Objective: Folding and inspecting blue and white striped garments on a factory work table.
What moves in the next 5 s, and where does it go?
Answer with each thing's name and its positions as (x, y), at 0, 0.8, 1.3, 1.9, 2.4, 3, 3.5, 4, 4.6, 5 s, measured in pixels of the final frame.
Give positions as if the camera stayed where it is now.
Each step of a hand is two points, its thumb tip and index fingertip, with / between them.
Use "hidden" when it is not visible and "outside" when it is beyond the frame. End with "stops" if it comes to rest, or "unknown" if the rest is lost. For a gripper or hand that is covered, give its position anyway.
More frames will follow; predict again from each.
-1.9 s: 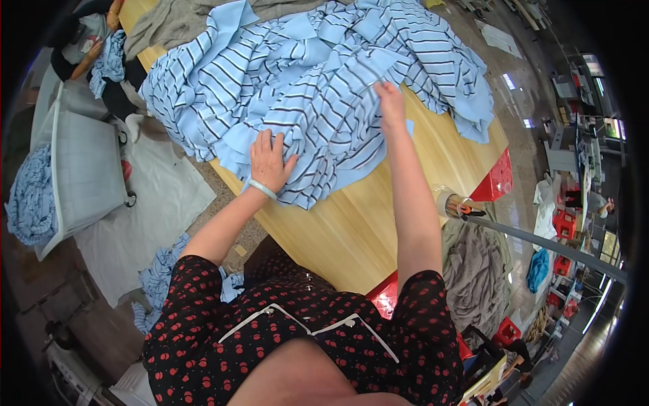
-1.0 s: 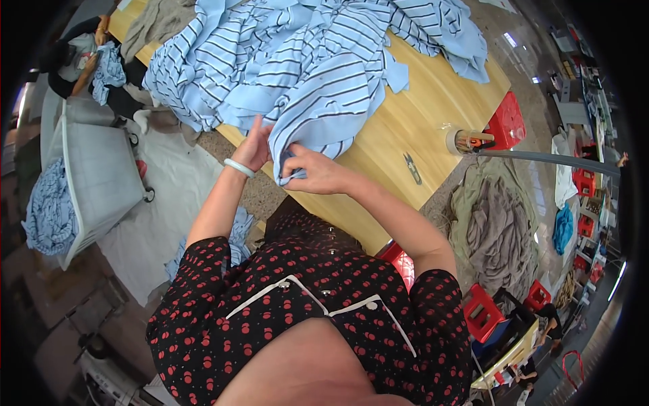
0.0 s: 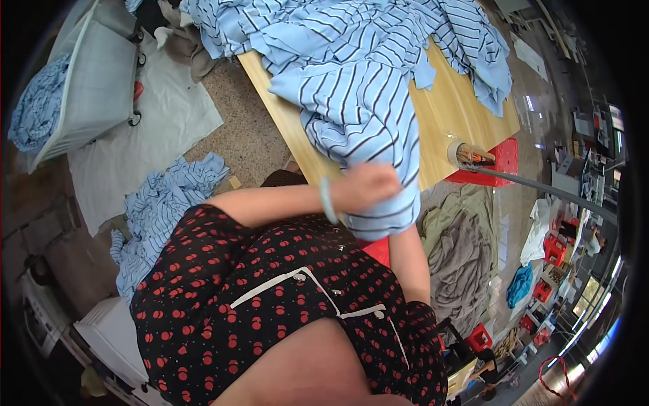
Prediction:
light blue striped polo shirt: (365, 132) (368, 137) (352, 136) (339, 115) (342, 112) (333, 88) (334, 160) (250, 229) (160, 200) (153, 146)
left hand: (387, 184)/(382, 181) (256, 89)/(260, 89) (247, 103)/(250, 108) (271, 91)/(283, 96) (298, 107)/(312, 116) (365, 169)/(364, 125) (293, 156)/(298, 149) (188, 178)/(199, 173) (175, 186)/(139, 175) (140, 140)/(131, 132)
right hand: (374, 167)/(368, 152) (398, 176)/(411, 152) (394, 186)/(408, 150) (320, 113)/(332, 100) (339, 90)/(356, 77) (322, 93)/(339, 64) (321, 165)/(327, 137) (239, 402)/(213, 389) (120, 162)/(115, 147) (127, 114)/(130, 95)

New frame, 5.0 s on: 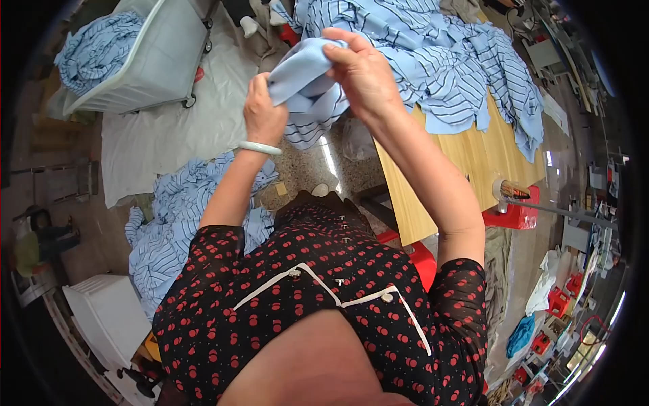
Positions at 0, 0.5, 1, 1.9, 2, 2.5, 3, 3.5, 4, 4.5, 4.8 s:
light blue striped polo shirt: (307, 96) (286, 91) (287, 127) (321, 82) (344, 79) (511, 211) (522, 202) (409, 135) (415, 142) (414, 147) (412, 150)
left hand: (278, 89)/(271, 77) (241, 36)/(245, 25) (221, 111)/(225, 100) (234, 27)/(239, 22) (253, 13)/(258, 7) unknown
right hand: (323, 49)/(321, 38) (310, 75)/(313, 61) (353, 103)/(345, 94) (448, 57)/(443, 46) (480, 66)/(476, 54) (620, 231)/(621, 213) (611, 152)/(610, 140) (426, 167)/(427, 158) (406, 188)/(407, 178) (407, 187)/(405, 184) (427, 241)/(426, 242)

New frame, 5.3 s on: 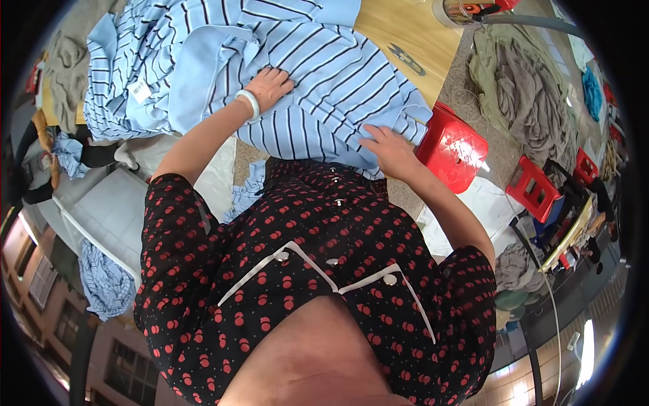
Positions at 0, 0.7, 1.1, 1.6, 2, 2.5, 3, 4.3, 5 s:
light blue striped polo shirt: (314, 96) (330, 99) (317, 99) (338, 102) (329, 111) (329, 123) (337, 124) (328, 121) (328, 123)
small metal thread snips: (408, 60) (408, 60) (405, 49) (421, 100) (375, 106) (369, 115) (373, 113) (367, 101) (371, 106)
left hand: (280, 90)/(288, 86) (295, 93)/(301, 81) (255, 135)/(255, 132) (349, 82)/(362, 92) (311, 121)/(316, 119) (328, 100)/(336, 99) (335, 100)/(342, 101) (319, 85)/(328, 85) (323, 88)/(332, 88)
right hand: (381, 152)/(370, 144) (411, 61)/(412, 52) (403, 54)/(406, 50) (391, 102)/(398, 81) (367, 111)/(373, 93) (354, 119)/(362, 96) (355, 118)/(357, 98) (354, 106)/(363, 84) (355, 106)/(361, 89)

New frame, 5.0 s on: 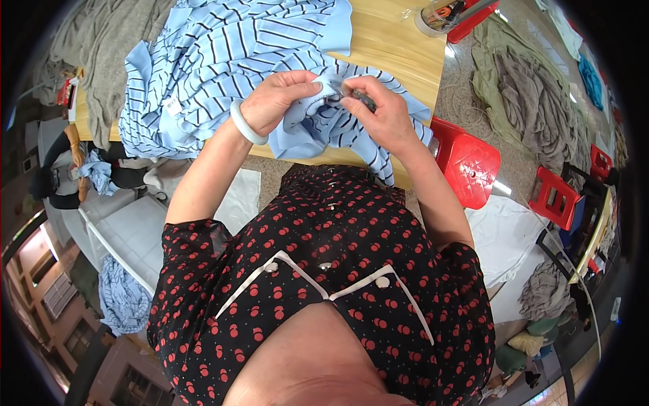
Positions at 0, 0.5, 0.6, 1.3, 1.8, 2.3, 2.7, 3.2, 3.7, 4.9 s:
small metal thread snips: (359, 96) (361, 75) (363, 69) (350, 81) (356, 84) (353, 82) (362, 60) (341, 83) (342, 76) (325, 76)
left hand: (318, 87)/(326, 88) (321, 97)/(323, 89) (321, 104)/(324, 96) (314, 79)/(319, 84) (310, 82)/(315, 88) (318, 92)/(323, 96) (302, 84)/(312, 84) (308, 80)/(319, 83) (314, 84)/(323, 87) (294, 78)/(301, 83)
right hand: (347, 100)/(351, 87) (344, 88)/(344, 63) (347, 85)/(347, 61) (342, 92)/(348, 72) (345, 93)/(348, 77) (337, 92)/(338, 67) (350, 72)/(359, 53) (331, 91)/(336, 75) (333, 85)/(334, 63) (325, 86)/(328, 70)

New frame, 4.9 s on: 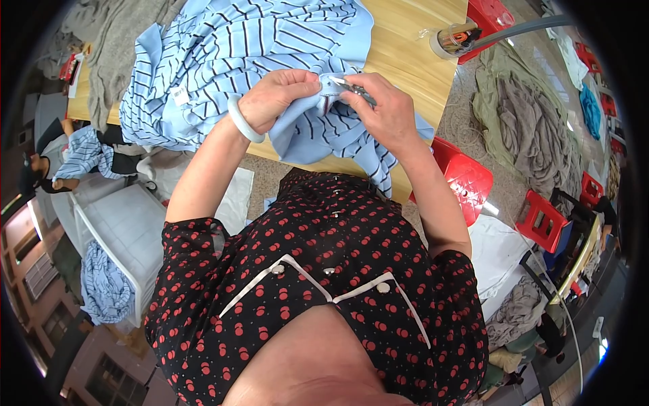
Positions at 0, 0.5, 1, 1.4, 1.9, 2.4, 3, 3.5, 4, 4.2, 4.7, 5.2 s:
light blue striped polo shirt: (333, 122) (339, 106) (335, 116) (336, 116) (314, 110) (320, 109) (323, 107) (323, 105) (323, 106) (322, 107) (310, 121) (299, 120)
small metal thread snips: (355, 90) (409, 74) (418, 66) (421, 71) stops
left hand: (318, 86)/(323, 92) (254, 65)/(258, 55) (243, 111)/(246, 105) (255, 112)/(257, 115) (255, 98)/(264, 95) (296, 108)/(299, 107) (300, 114)/(302, 115) (306, 122)/(301, 125) (300, 124)/(296, 128) (297, 123)/(294, 125) (241, 115)/(253, 124) (201, 113)/(209, 111)
right hand: (346, 98)/(351, 82) (398, 77)/(406, 70) (415, 69)/(419, 61) (331, 156)/(322, 154) (288, 156)/(283, 153) (307, 116)/(303, 109) (312, 119)/(308, 109) (313, 118)/(309, 112) (311, 121)/(307, 116) (310, 117)/(304, 112) (322, 119)/(321, 107) (370, 116)/(359, 104)

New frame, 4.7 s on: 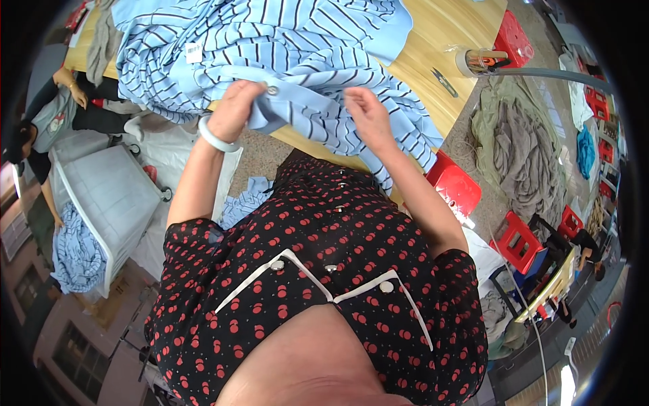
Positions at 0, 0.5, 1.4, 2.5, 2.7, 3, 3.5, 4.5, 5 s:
light blue striped polo shirt: (335, 107) (323, 103) (353, 111) (362, 110) stops
left hand: (266, 85)/(277, 97) (221, 73)/(231, 74) (285, 128)/(289, 132) (322, 123)/(321, 121) (319, 131)/(317, 126) (321, 125)/(315, 122) (319, 128)/(316, 128) (330, 119)/(327, 124) (330, 127)/(321, 125)
right hand: (344, 107)/(344, 95) (389, 114)/(382, 100) (327, 132)/(327, 125) (333, 130)/(330, 127) unknown

